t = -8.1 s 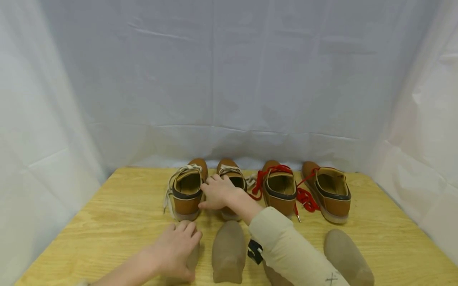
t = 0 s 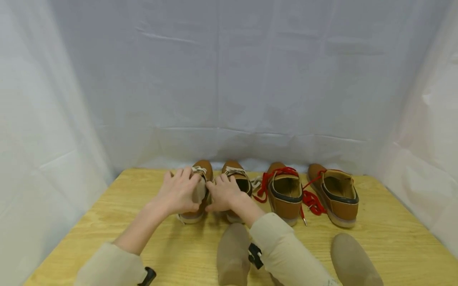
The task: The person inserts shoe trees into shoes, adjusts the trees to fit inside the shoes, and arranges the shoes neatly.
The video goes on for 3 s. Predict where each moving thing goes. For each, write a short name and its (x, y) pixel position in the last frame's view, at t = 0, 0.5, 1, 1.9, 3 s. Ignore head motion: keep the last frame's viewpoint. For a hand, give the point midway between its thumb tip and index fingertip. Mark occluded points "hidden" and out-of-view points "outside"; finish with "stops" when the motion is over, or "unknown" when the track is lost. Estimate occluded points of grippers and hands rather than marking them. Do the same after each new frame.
left hand: (195, 192) (195, 191) (195, 191) (195, 189) (196, 183)

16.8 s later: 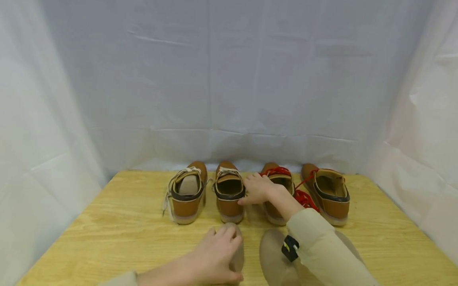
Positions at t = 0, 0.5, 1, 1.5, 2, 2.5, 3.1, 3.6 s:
beige shoe tree: (232, 254) (230, 251) (230, 251) (229, 251) (229, 250) (231, 249) (232, 240) (224, 213)
left hand: (237, 256) (235, 265) (233, 265) (227, 263) (223, 264) (224, 263) (223, 253) (218, 224)

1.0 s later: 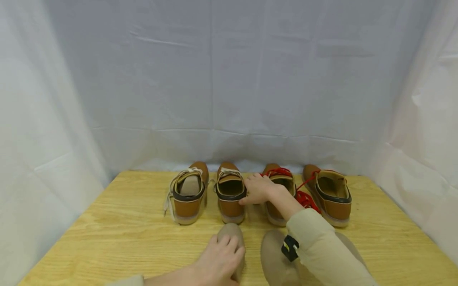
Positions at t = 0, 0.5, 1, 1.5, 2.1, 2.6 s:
beige shoe tree: (231, 252) (230, 251) (230, 250) (232, 250) (233, 240) (225, 214)
left hand: (234, 266) (228, 264) (224, 264) (225, 263) (224, 253) (219, 224)

